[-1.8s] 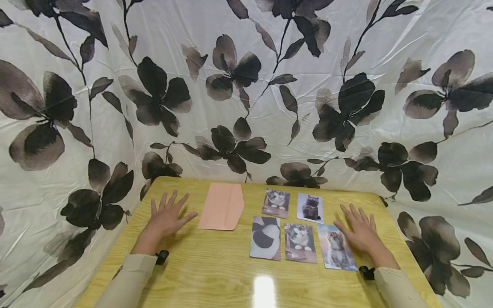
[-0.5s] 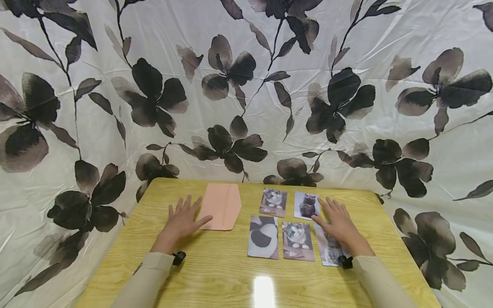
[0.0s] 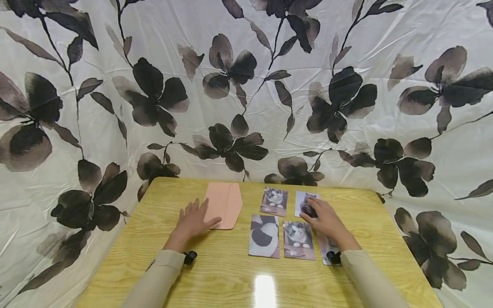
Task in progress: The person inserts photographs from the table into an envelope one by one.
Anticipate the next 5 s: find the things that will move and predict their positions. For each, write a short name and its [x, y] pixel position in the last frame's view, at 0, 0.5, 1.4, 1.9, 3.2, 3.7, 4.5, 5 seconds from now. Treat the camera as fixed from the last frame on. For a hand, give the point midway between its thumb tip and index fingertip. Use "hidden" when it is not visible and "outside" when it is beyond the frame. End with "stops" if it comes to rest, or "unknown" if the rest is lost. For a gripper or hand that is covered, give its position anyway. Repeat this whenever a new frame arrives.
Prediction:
pink envelope: [222, 205] [222, 205] [222, 205] [223, 204] [225, 200] [229, 199] stops
grey and white cat photo: [274, 202] [274, 202] [274, 202] [274, 202] [272, 199] [271, 200] [267, 190] [254, 196]
left hand: [207, 207] [212, 207] [209, 212] [207, 213] [209, 209] [214, 207] [218, 207] [219, 207]
right hand: [296, 205] [286, 204] [277, 209] [275, 210] [273, 207] [275, 204] [270, 198] [257, 203]

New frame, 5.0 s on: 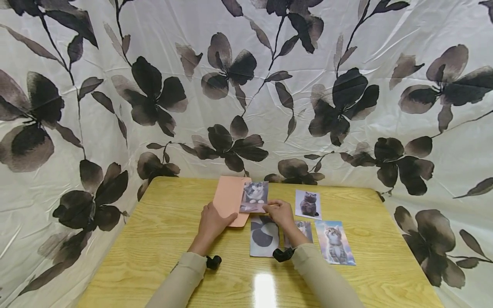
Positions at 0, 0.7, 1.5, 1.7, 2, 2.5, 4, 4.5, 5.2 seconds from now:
grey and white cat photo: [254, 197] [247, 195] [245, 195] [246, 194] [245, 193] [243, 192] hidden hidden hidden
right hand: [257, 204] [248, 202] [242, 202] [240, 202] [237, 202] [234, 202] [289, 200] [305, 204] [310, 213]

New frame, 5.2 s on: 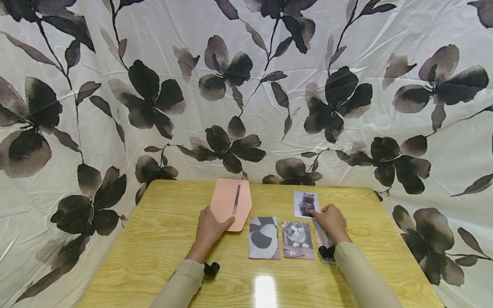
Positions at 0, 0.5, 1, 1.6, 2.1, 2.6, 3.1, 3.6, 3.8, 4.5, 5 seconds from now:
dark cat photo: [306, 205] [306, 205] [305, 204] [301, 203] [295, 196] [286, 196] [272, 196] [259, 196] [254, 196] [248, 196] [243, 197]
right hand: [308, 212] [305, 215] [305, 212] [306, 205] [299, 204] [289, 204] [277, 203] [264, 204] [260, 203] [252, 202] [244, 202]

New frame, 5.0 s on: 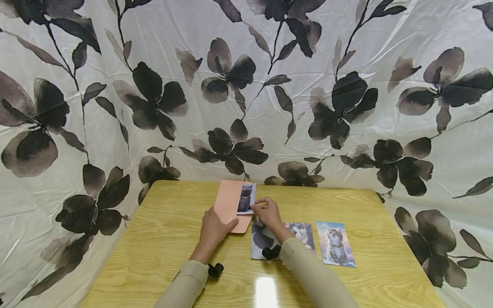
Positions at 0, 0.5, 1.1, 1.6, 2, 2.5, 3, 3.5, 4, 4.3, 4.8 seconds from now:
right hand: [246, 204] [241, 204] [237, 205] [234, 206] [234, 207] [244, 206] [259, 205] [275, 211] [290, 223] [297, 231] [300, 240]

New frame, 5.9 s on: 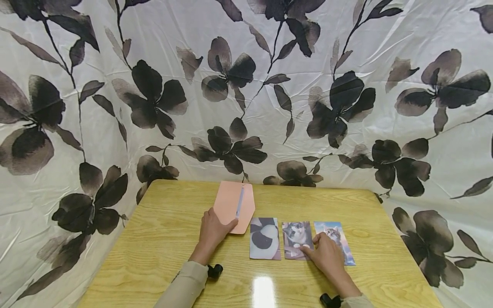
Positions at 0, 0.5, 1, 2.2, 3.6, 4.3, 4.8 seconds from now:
grey and white cat photo: [297, 240] [296, 241] [297, 239] [274, 213] [254, 203] [248, 203] [246, 203]
right hand: [300, 244] [301, 240] [301, 239] [279, 214] [258, 204] [251, 203] [246, 203]

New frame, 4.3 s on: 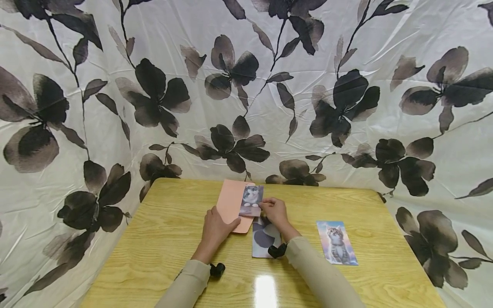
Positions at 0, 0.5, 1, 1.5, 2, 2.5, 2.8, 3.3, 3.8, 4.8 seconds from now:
right hand: [253, 202] [249, 202] [246, 200] [243, 200] [237, 200] [236, 201] [236, 201] [246, 204] [256, 211] [268, 233]

